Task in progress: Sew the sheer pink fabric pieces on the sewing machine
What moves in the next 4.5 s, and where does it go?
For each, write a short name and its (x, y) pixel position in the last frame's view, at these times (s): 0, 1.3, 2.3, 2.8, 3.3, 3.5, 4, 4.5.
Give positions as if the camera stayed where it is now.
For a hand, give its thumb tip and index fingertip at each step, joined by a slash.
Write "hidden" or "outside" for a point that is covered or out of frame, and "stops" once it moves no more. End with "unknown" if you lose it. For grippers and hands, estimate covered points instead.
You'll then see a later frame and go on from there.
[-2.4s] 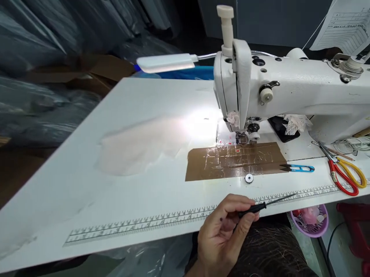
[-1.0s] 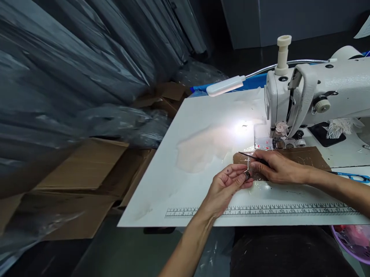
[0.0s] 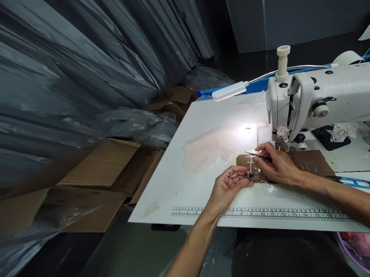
small black-handled screwdriver: (261, 157) (247, 136) stops
round metal bobbin case: (248, 176) (239, 143) stops
left hand: (251, 179)/(246, 171) (241, 146)/(242, 142) stops
right hand: (254, 158)/(255, 153) (249, 139)/(244, 132) (245, 142)/(242, 134) stops

